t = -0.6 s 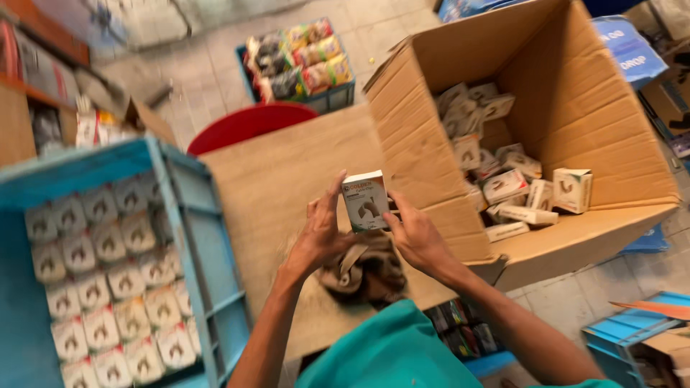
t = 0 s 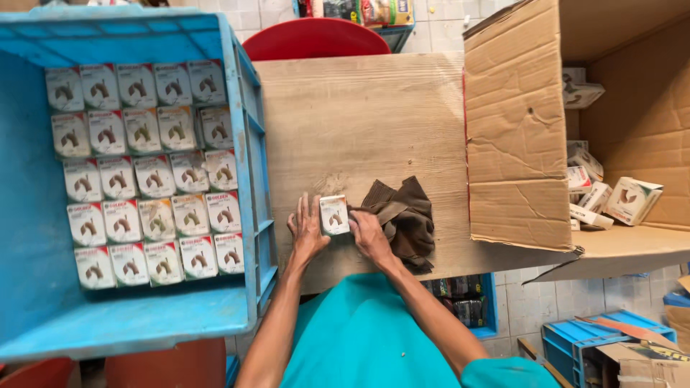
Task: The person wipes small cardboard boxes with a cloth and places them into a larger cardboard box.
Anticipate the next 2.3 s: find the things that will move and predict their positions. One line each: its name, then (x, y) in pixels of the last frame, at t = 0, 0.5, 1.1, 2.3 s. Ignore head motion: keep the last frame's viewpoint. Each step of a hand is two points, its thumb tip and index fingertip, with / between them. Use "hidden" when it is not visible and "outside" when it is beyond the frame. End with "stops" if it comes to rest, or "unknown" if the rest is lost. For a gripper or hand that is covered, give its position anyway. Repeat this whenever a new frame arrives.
brown cloth: (403, 221) (397, 216) (388, 214) (385, 210)
right hand: (349, 221)/(350, 211) (401, 210)/(402, 208) (348, 230)/(335, 220) (347, 222)/(329, 207)

